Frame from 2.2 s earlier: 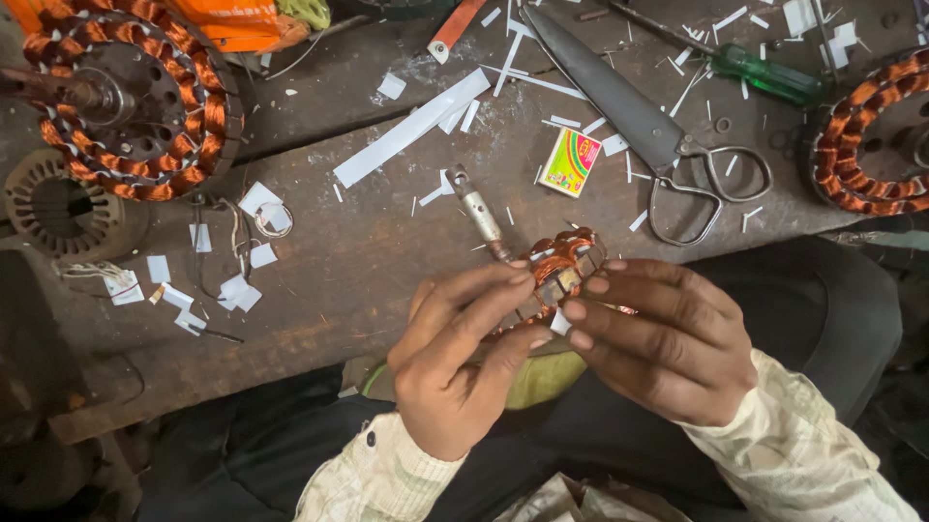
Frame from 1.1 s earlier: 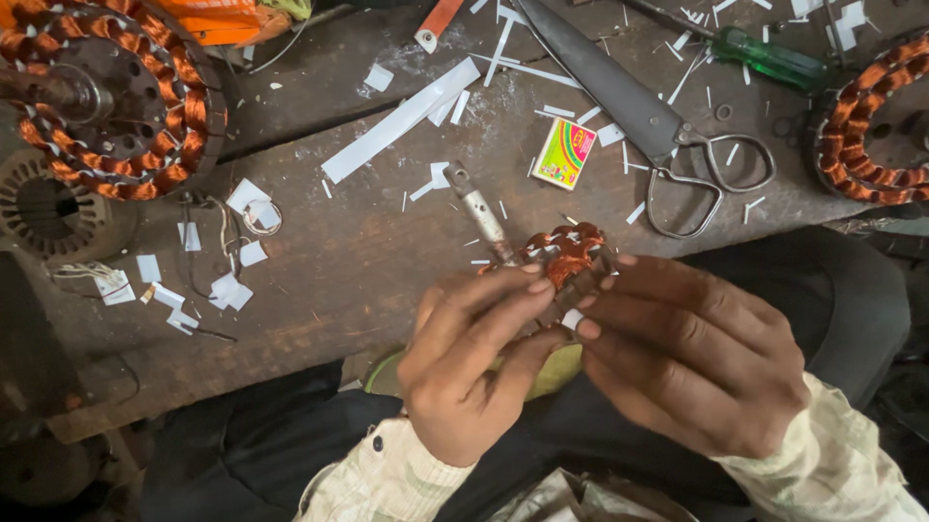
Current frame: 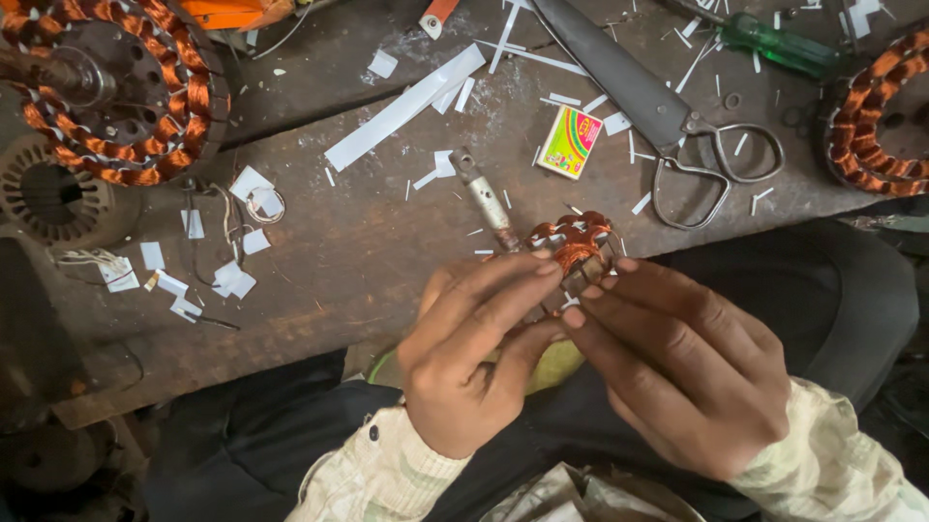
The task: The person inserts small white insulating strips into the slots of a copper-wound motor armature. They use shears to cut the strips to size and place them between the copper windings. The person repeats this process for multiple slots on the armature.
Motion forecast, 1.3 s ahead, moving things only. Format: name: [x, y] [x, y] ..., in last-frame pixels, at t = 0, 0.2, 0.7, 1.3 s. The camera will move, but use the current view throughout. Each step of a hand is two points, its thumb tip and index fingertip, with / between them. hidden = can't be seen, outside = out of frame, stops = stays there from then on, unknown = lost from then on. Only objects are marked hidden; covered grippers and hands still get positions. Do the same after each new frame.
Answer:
small copper-wound armature with shaft: [557, 268] [565, 274] [544, 299] [537, 297]
small white insulating strip: [569, 303] [565, 299] [550, 314] [550, 312]
left hand: [552, 321]/[553, 272] [544, 324]/[543, 274] [547, 330]/[523, 272] [550, 330]/[529, 286]
right hand: [615, 336]/[582, 302] [604, 336]/[584, 304] [576, 323]/[587, 275] [573, 318]/[590, 286]

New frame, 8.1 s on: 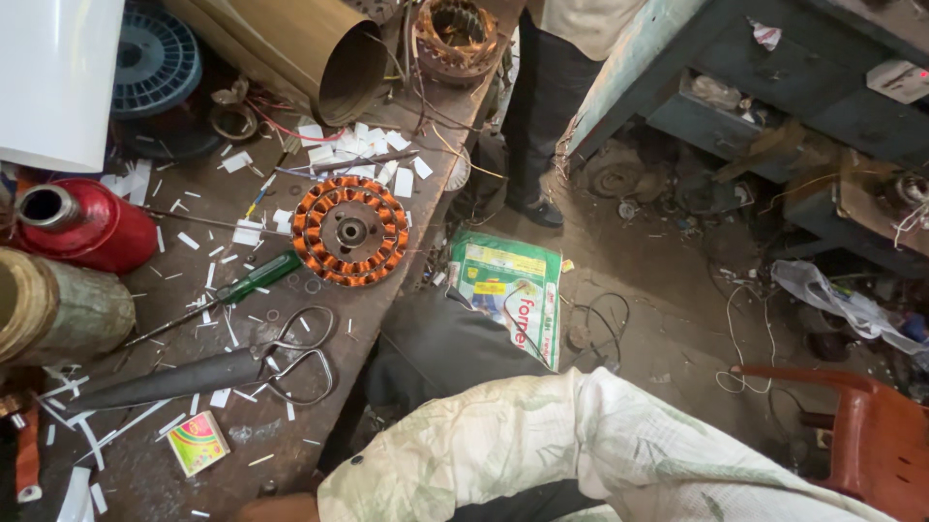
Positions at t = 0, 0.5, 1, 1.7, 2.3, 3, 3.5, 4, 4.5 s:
green-handled screwdriver: [225, 296] [225, 296] [225, 296] [225, 296] [226, 319] [248, 484] [237, 463] [225, 469] [209, 489]

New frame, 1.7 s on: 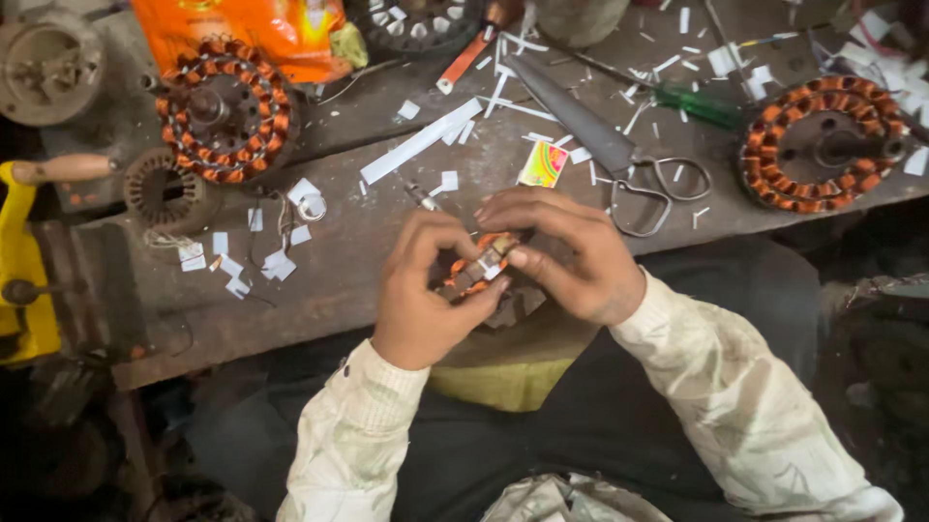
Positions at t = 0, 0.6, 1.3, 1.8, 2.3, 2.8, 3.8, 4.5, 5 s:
small copper-wound armature with shaft: [479, 265] [480, 236] [472, 259] [471, 261] [474, 262] [484, 261] [493, 253] [478, 263] [487, 247]
green-handled screwdriver: [656, 91] [653, 87] [556, 230] [591, 213] [593, 209] [580, 211] [605, 140] [570, 98] [570, 98]
small white insulating strip: [492, 270] [466, 241] [472, 274] [469, 278] [471, 281] [477, 280] [481, 261] hidden hidden
left hand: [501, 279]/[468, 247] [481, 258]/[456, 222] [518, 283]/[475, 241] [515, 293]/[480, 247] [516, 296]/[482, 251] [526, 299]/[478, 230] [513, 277]/[461, 256] [408, 262]/[395, 260] [467, 283]/[458, 254]
right hand: [511, 256]/[489, 221] [610, 126]/[612, 96] [557, 248]/[523, 222] [544, 261]/[512, 241] [557, 257]/[511, 245] [549, 258]/[517, 245] [557, 162]/[545, 135] [479, 317]/[502, 209] [465, 289]/[523, 204]

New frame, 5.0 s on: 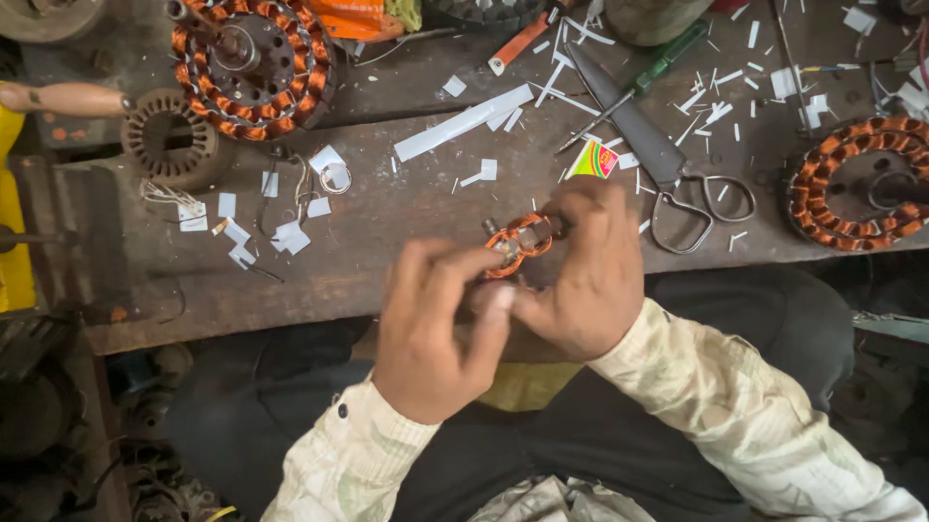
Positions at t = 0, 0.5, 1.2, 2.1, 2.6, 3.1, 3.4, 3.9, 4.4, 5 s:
small copper-wound armature with shaft: [511, 246] [493, 238] [491, 237] [507, 230] [508, 223] [501, 239] [515, 276] [515, 271] [510, 259] [521, 264]
small white insulating strip: hidden hidden hidden hidden hidden hidden hidden [508, 202] [550, 155] [587, 167]
left hand: [488, 286]/[483, 255] [492, 265]/[494, 254] [486, 250]/[486, 246] [502, 246]/[516, 241] [514, 238]/[509, 226] [464, 214]/[493, 165] [492, 214]/[473, 127] [478, 224]/[430, 122] [532, 296]/[498, 289] [518, 283]/[514, 280]
right hand: [478, 287]/[556, 203] [509, 256]/[549, 214] [493, 276]/[537, 199] [562, 249]/[554, 230] [566, 238]/[553, 226] [529, 259]/[535, 243] [526, 230]/[515, 208] [547, 202]/[526, 192] [567, 153]/[572, 145] [591, 175]/[611, 161]

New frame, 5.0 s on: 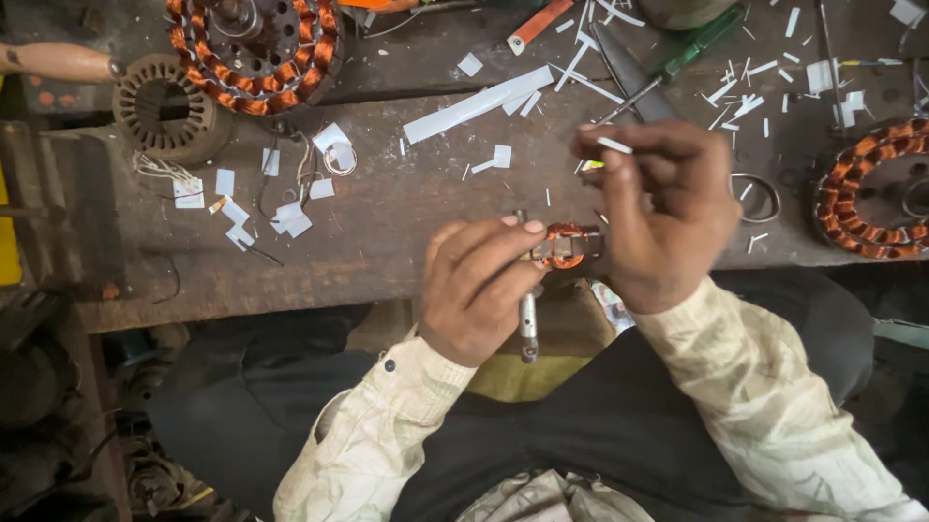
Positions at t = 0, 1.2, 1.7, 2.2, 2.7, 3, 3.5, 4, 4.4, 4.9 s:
small copper-wound armature with shaft: [540, 246] [540, 235] [543, 235] [541, 233] [536, 230] [538, 230] [530, 220] [527, 234] [527, 239] [534, 257]
small white insulating strip: [614, 145] [562, 264] [565, 263] [559, 262] [551, 254] [553, 250] [539, 234] [542, 242] [544, 232] [549, 285]
left hand: [535, 266]/[534, 263] [536, 262]/[541, 255] [541, 265]/[542, 255] [538, 266]/[539, 258] [543, 260]/[536, 252] [542, 260]/[534, 253] [536, 257]/[514, 238] [537, 255]/[489, 231] [542, 253]/[499, 230] [550, 311]/[529, 266]
right hand: [618, 154]/[641, 139] [573, 276]/[574, 273] [572, 266]/[582, 272] [572, 276]/[571, 263] [561, 267]/[560, 252] [571, 261]/[560, 249] [564, 254]/[587, 210] [555, 247]/[567, 216] [560, 248]/[574, 220] [556, 294]/[569, 258]

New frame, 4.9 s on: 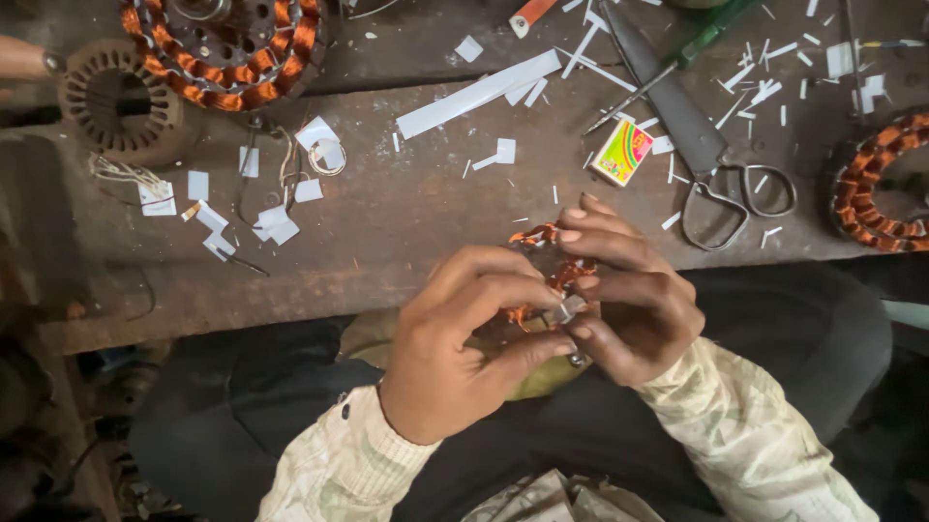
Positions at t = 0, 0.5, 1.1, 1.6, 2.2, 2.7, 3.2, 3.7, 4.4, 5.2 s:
small copper-wound armature with shaft: [549, 278] [547, 275] [528, 264] [531, 258] [549, 271] [519, 274] [515, 263] [499, 280] [491, 300] [544, 296]
small white insulating strip: [565, 312] [564, 307] [583, 307] [575, 302] [565, 292] [517, 269] [515, 255] [504, 277] [495, 298] [572, 294]
left hand: [565, 341]/[545, 294] [562, 335]/[539, 287] [578, 340]/[554, 291] [572, 331]/[559, 290] [569, 318]/[557, 275] [519, 313]/[491, 251] [505, 306]/[479, 221] [506, 311]/[489, 252] [496, 329]/[480, 271] [550, 320]/[514, 234]
right hand: [571, 318]/[588, 280] [572, 315]/[589, 276] [588, 321]/[610, 279] [581, 314]/[594, 276] [572, 306]/[587, 263] [565, 291]/[595, 229] [569, 284]/[601, 219] [572, 292]/[588, 286] [572, 302]/[567, 303] [599, 317]/[627, 273]

